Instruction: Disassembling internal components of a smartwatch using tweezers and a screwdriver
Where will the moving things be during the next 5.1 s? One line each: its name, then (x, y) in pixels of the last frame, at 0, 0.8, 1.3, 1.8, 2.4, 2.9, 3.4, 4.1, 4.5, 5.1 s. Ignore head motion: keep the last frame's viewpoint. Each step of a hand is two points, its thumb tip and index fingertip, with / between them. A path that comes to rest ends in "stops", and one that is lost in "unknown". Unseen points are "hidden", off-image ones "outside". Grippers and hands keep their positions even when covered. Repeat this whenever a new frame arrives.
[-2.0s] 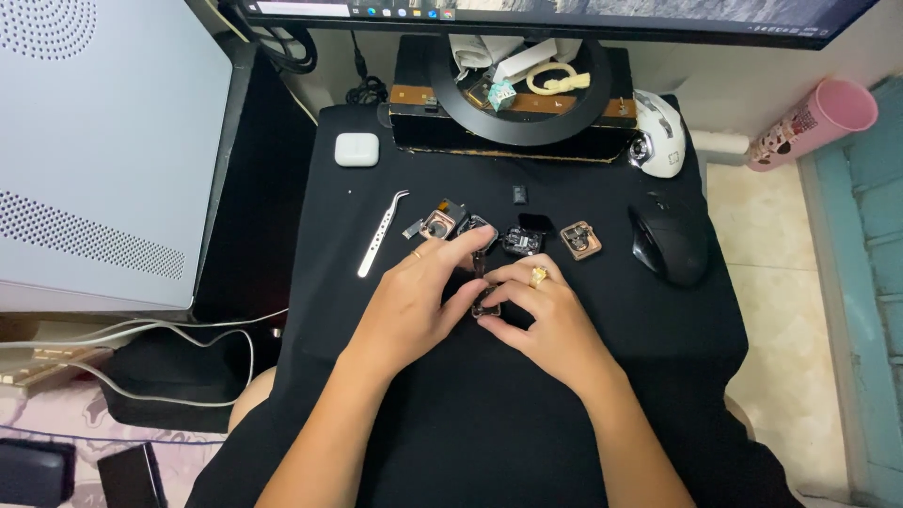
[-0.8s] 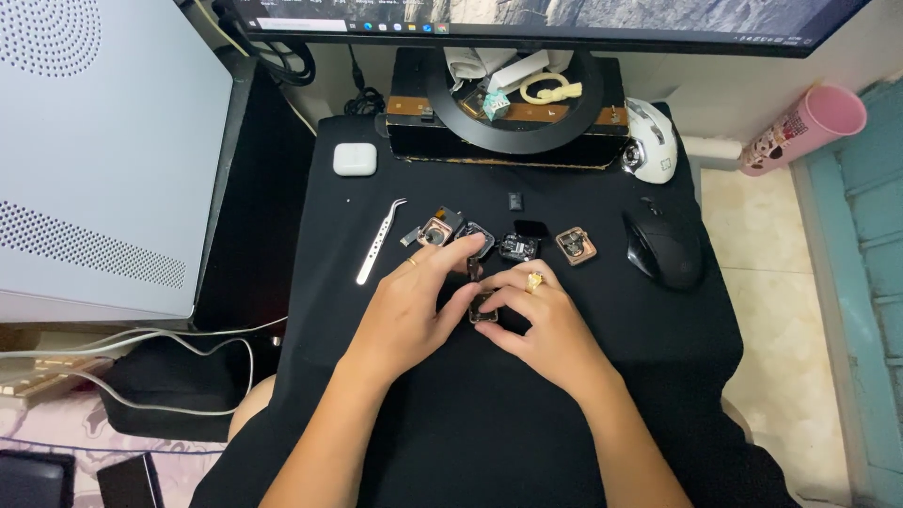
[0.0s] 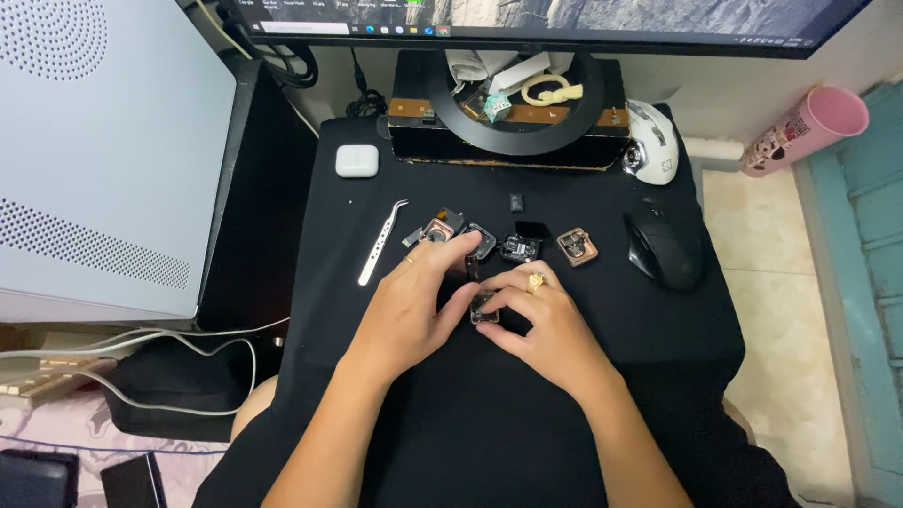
black precision screwdriver: (471, 268) (473, 267) (474, 268) (472, 266) (421, 238) (395, 229) (433, 248) (417, 240) (376, 226) (367, 224)
left hand: (470, 284)/(478, 236) (474, 288)/(482, 234) (474, 287)/(480, 234) (474, 286)/(482, 233) (435, 256)/(387, 188) (413, 245)/(402, 223) (448, 270)/(439, 249) (435, 255)/(425, 233) (385, 235)/(381, 217) (379, 233)/(368, 209)

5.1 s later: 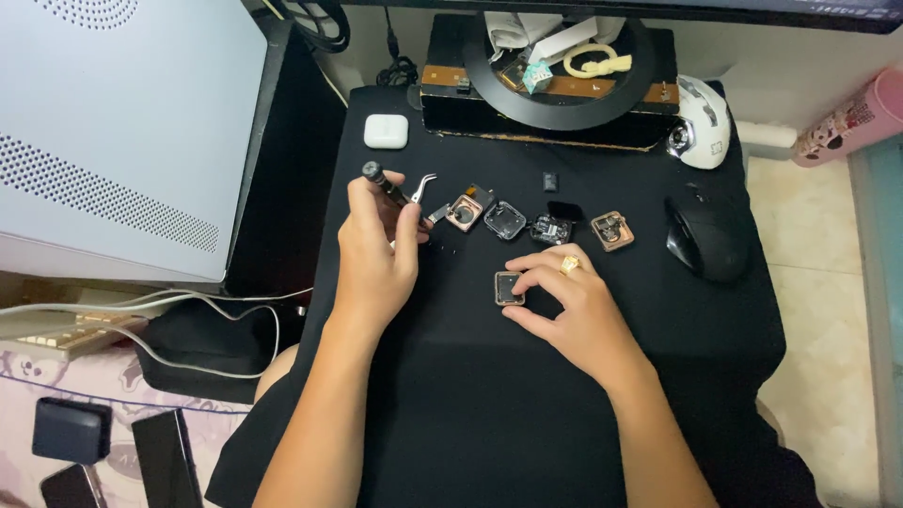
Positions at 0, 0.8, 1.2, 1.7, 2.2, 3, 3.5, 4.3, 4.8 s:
black precision screwdriver: (397, 196) (491, 235) (496, 235) (514, 254) stops
left hand: (409, 206)/(399, 180) (498, 249)/(484, 190) (497, 252)/(493, 194) (521, 266)/(532, 219) (518, 268)/(532, 220) (517, 268)/(534, 217) (518, 267)/(533, 214) stops
right hand: (508, 305)/(515, 294) (514, 308)/(525, 277) (515, 307)/(526, 278) (516, 307)/(529, 276) (518, 307)/(529, 279) stops

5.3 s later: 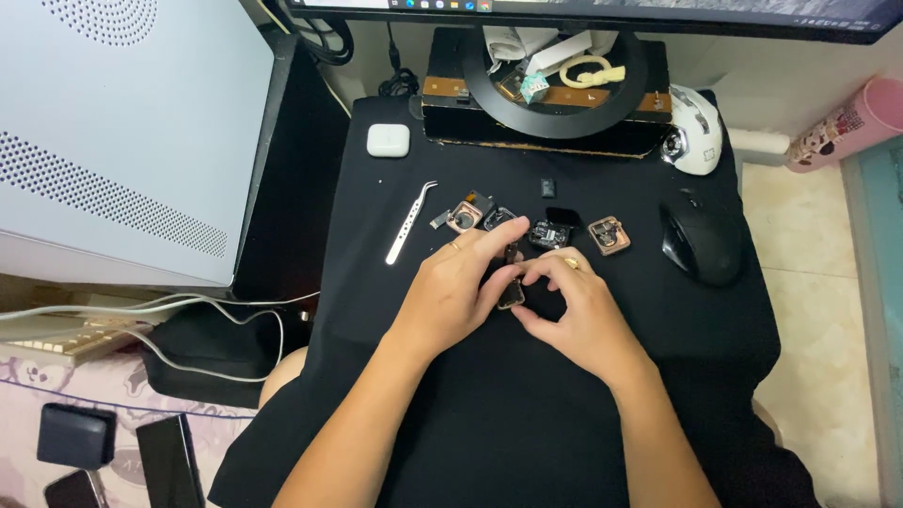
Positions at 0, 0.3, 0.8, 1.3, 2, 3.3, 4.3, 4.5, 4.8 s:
black precision screwdriver: (511, 254) (508, 256) (507, 255) (509, 254) (507, 252) (506, 255) (506, 257) (491, 244) (452, 218)
left hand: (513, 266)/(523, 219) (517, 268)/(522, 220) (511, 269)/(523, 224) (509, 268)/(526, 221) (506, 270)/(520, 219) (511, 273)/(520, 222) (510, 277)/(520, 218) (506, 267)/(487, 196) (470, 238)/(422, 168)

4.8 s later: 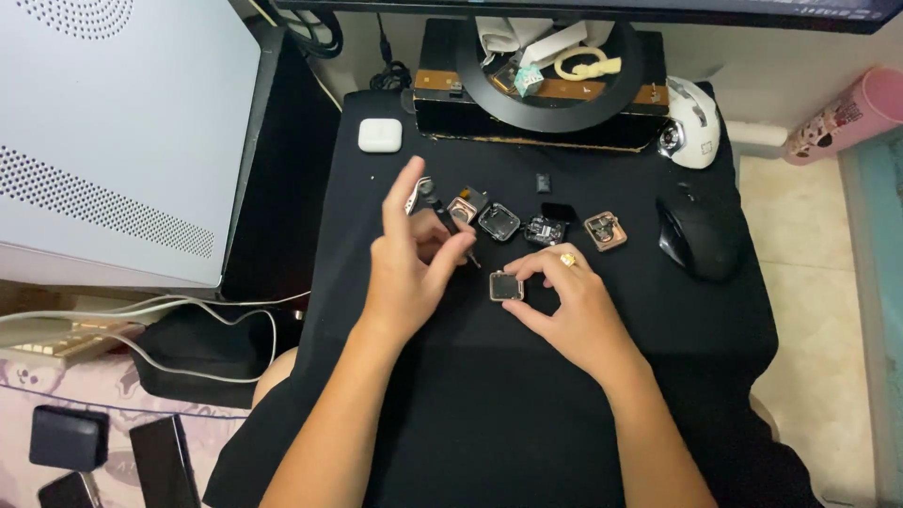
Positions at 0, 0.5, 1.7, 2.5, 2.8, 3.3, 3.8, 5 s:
black precision screwdriver: (444, 216) (391, 201) (375, 212) (485, 251) (489, 288) (480, 306) (410, 239) (443, 211)
rose gold smartwatch case with dark interior: (505, 286) (504, 287) (506, 286) (533, 256) (530, 232) (501, 241) stops
dark gray smartwatch case: (498, 222) (498, 222) (498, 222) (499, 228) (501, 273) (512, 298) (509, 290) (508, 291)
left hand: (464, 236)/(413, 165) (416, 207)/(398, 193) (388, 227)/(375, 222) (483, 262)/(492, 246) (490, 299)/(494, 291) (494, 319)/(503, 308) (390, 203)/(425, 216) (462, 216)/(456, 203)
right hand: (510, 305)/(518, 284) (509, 304)/(519, 285) (511, 305)/(520, 285) (531, 270)/(552, 274) (533, 246)/(550, 246) (526, 256)/(536, 249) (501, 311)/(510, 272) (508, 264)/(509, 232)

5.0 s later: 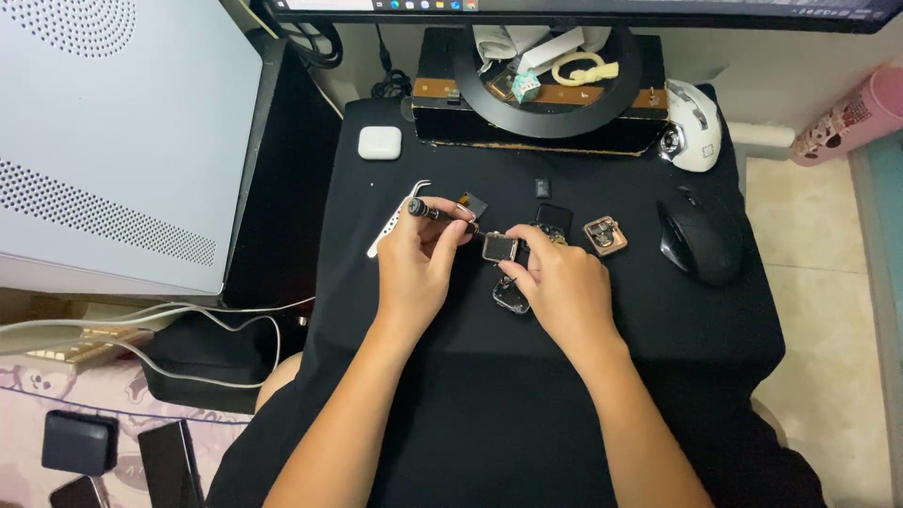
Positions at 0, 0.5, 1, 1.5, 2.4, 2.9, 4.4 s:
black precision screwdriver: (442, 216) (438, 216) (445, 220) (453, 230) (437, 218) (482, 254) (444, 238)
left hand: (461, 220)/(455, 208) (457, 220)/(452, 208) (463, 224)/(461, 215) (472, 230)/(466, 222) (457, 221)/(450, 207) (476, 260)/(491, 244) (451, 234)/(464, 229)
right hand: (509, 268)/(510, 236) (509, 268)/(510, 238) (510, 268)/(509, 237) (510, 268)/(510, 236) (510, 267)/(509, 238) (509, 268)/(508, 238) (521, 272)/(518, 257)

